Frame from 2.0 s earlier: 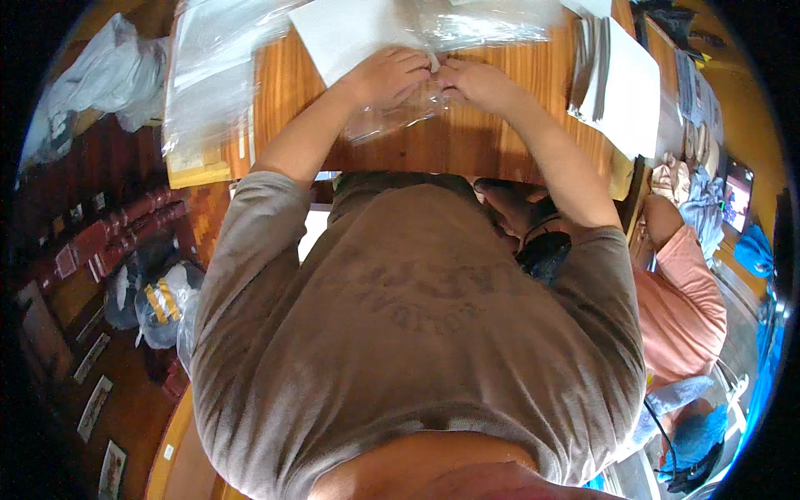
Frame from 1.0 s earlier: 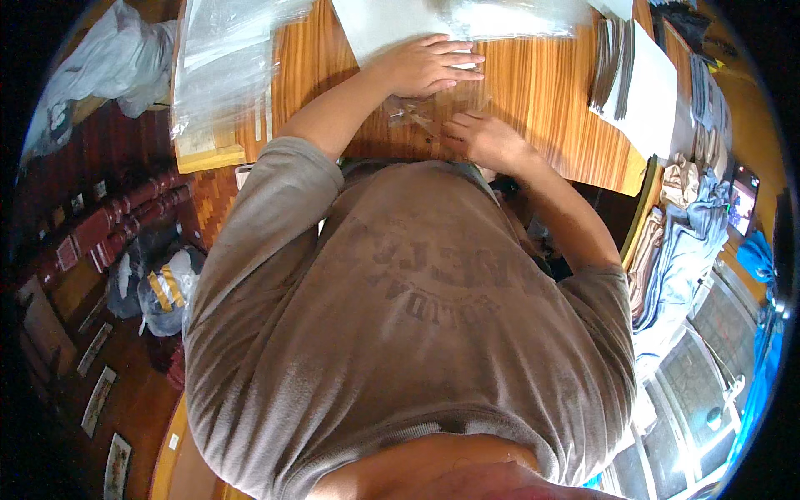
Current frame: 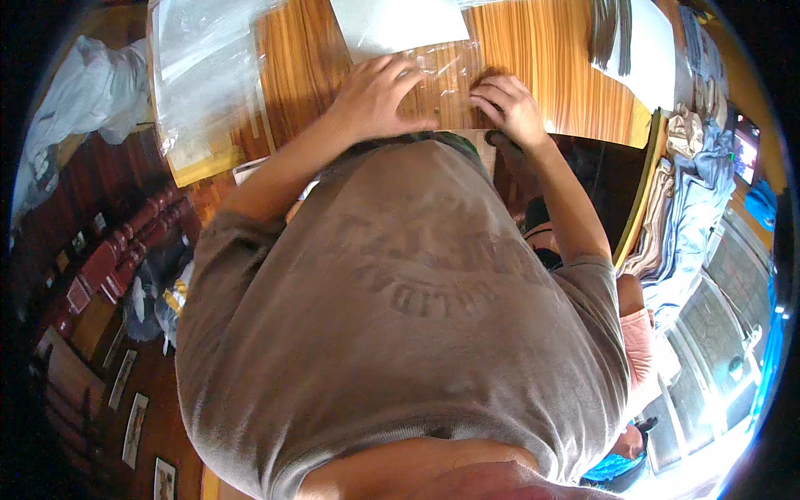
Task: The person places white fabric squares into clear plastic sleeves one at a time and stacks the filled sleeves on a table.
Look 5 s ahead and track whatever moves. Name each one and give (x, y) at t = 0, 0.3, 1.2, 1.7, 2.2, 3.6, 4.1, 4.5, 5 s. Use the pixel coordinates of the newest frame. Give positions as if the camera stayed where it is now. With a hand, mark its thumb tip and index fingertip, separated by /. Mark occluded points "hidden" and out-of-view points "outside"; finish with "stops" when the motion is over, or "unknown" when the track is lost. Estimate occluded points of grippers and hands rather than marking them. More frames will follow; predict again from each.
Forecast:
clear plastic sleeve with white square: (400, 22) (402, 37) (403, 40) (389, 24) (230, 94) outside stops
clear plastic sleeve with white square: hidden hidden hidden hidden outside outside outside (359, 1) (380, 2)
left hand: (425, 100)/(420, 73) (390, 118)/(383, 112) (411, 129)/(420, 97) (398, 145)/(404, 104) (254, 148)/(262, 122) (249, 134)/(256, 137) (332, 33)/(336, 30) (386, 20)/(379, 13) (430, 46)/(452, 26)
right hand: (478, 102)/(480, 92) (475, 93)/(481, 86) (439, 120)/(437, 82) (442, 26)/(467, 17) (296, 97)/(294, 104) outside (376, 63)/(388, 47) (434, 57)/(435, 39) (476, 61)/(475, 55)

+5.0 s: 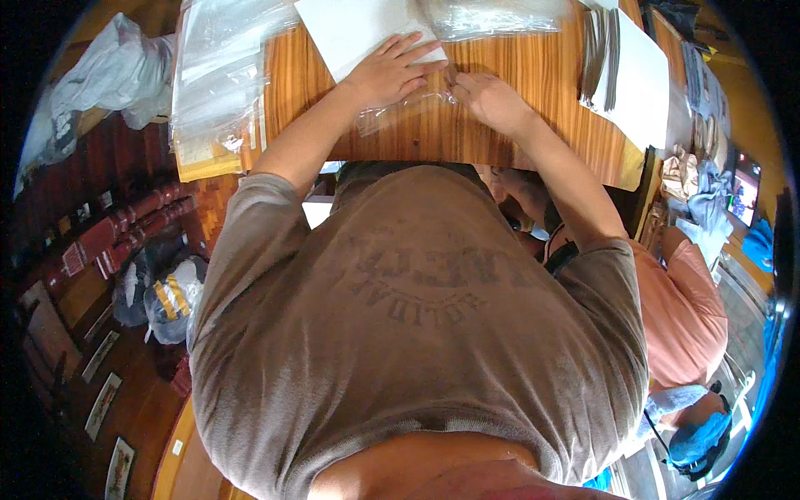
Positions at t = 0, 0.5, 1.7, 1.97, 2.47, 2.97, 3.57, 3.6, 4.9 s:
clear plastic sleeve with white square: (369, 35) (382, 40) (367, 45) (376, 45) (386, 47) (376, 79) (379, 92) (379, 92) (263, 21)
left hand: (423, 80)/(445, 63) (429, 94)/(453, 79) (423, 88)/(452, 64) (426, 88)/(454, 65) (408, 100)/(425, 78) (374, 162)/(374, 142) (372, 152)/(355, 148) (371, 151)/(354, 144) (223, 79)/(225, 74)
right hand: (462, 97)/(462, 91) (465, 127)/(466, 123) (400, 126)/(402, 106) (388, 149)/(378, 135) (470, 134)/(465, 117) (465, 133)/(462, 124) (451, 125)/(459, 122) (452, 125)/(461, 121) (398, 62)/(414, 52)

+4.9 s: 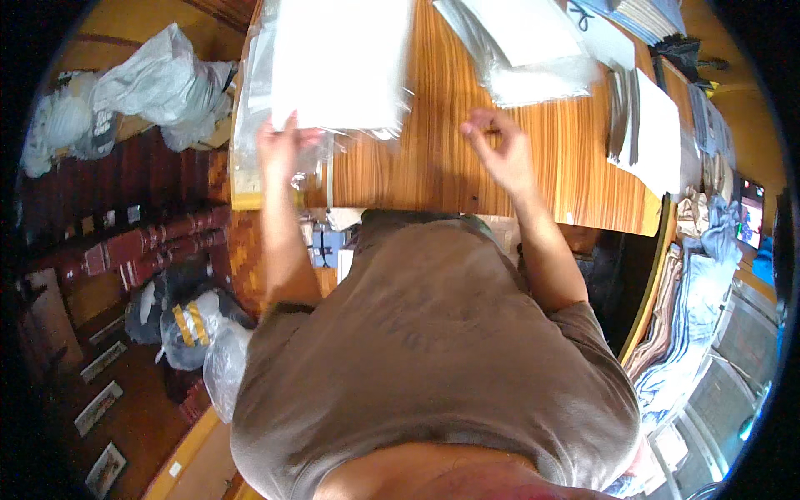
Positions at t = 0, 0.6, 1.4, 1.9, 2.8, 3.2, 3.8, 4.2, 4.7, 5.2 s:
clear plastic sleeve with white square: (340, 62) (380, 81) (420, 27) (401, 46) stops
clear plastic sleeve with white square: (525, 27) (533, 19) (432, 80) (432, 105) (439, 123) (437, 125) (433, 128) (443, 131) stops
left hand: (297, 112)/(296, 108) (325, 94)/(330, 95) (378, 20)/(364, 23) (476, 134)/(487, 113) (495, 158)/(514, 149) (485, 157)/(516, 146) (489, 161)/(514, 142) (490, 159)/(519, 146) (497, 160)/(520, 148) (497, 158)/(521, 149)
right hand: (471, 121)/(480, 114) (522, 50)/(531, 53) (471, 158)/(471, 122) (484, 174)/(490, 154) (530, 202)/(523, 192) (488, 185)/(486, 175) (499, 184)/(491, 171) (503, 203)/(501, 186) (484, 217)/(479, 206) (464, 216)/(457, 200)

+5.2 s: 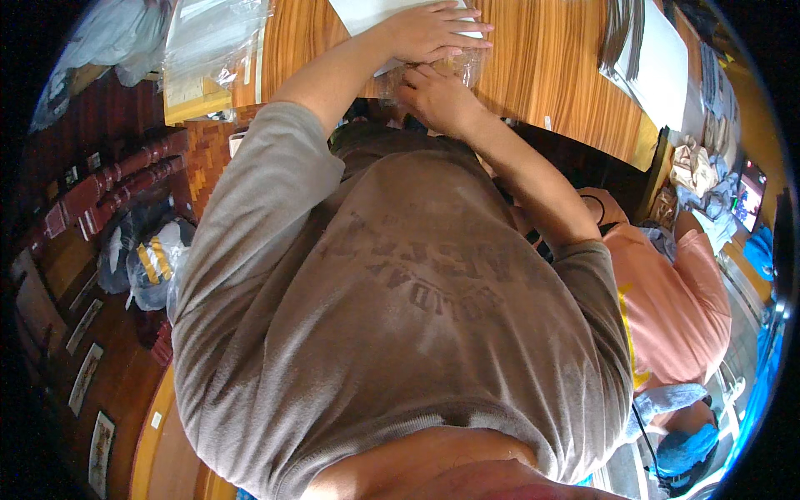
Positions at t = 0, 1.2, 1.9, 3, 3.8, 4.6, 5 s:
clear plastic sleeve with white square: (394, 12) (370, 12) outside (374, 26) (388, 30) (388, 30) (351, 36)
left hand: (458, 50)/(489, 42) (342, 67)/(351, 71) (360, 47)/(340, 12) (336, 91)/(322, 91) (333, 117)/(338, 89) (357, 119)/(365, 105) (292, 93)/(294, 81)
right hand: (412, 109)/(403, 92) (451, 120)/(441, 106) (428, 73)/(426, 36) (438, 77)/(448, 75) (453, 112)/(440, 80) (472, 60)/(482, 49) (414, 32)/(414, 37)

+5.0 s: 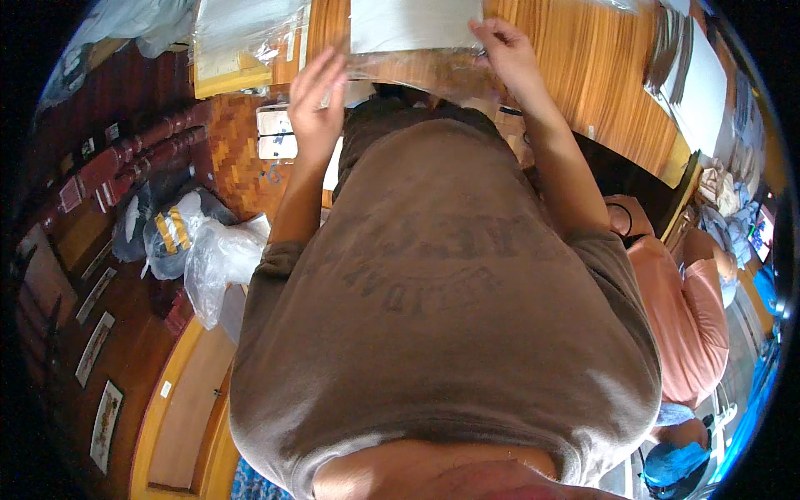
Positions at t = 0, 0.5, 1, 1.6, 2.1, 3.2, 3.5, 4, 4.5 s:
clear plastic sleeve with white square: (415, 25) outside outside (401, 5) (399, 2) (392, 3) outside stops
left hand: (342, 75)/(344, 62) (401, 39)/(407, 25) (475, 68)/(498, 47) (470, 77)/(498, 54) (472, 76)/(500, 54) (485, 55)/(505, 41) (489, 65)/(513, 46) (486, 60)/(517, 46) (490, 64)/(507, 49)
right hand: (471, 25)/(469, 30) (502, 5)/outside (515, 75)/(515, 61) (507, 74)/(508, 61) (512, 67)/(515, 62) (485, 78)/(498, 71) (488, 86)/(499, 74) (506, 76)/(510, 70) (497, 80)/(501, 63)

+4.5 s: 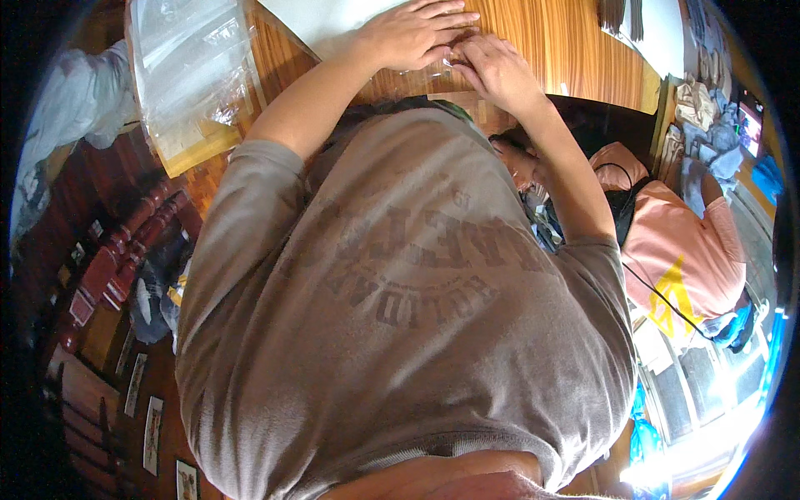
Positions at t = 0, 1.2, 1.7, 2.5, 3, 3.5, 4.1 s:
clear plastic sleeve with white square: (338, 18) (342, 9) (345, 12) (336, 36) (328, 48) (341, 50) (366, 55)
left hand: (450, 51)/(461, 30) (448, 48)/(470, 28) (446, 47)/(474, 28) (440, 41)/(473, 25) (445, 46)/(467, 27) (449, 41)/(471, 23) (390, 47)/(413, 23)
right hand: (461, 66)/(461, 47) (455, 71)/(453, 61) (455, 73)/(447, 62) (435, 96)/(422, 86) (407, 110)/(397, 102) (397, 119)/(386, 110) (456, 78)/(444, 56)

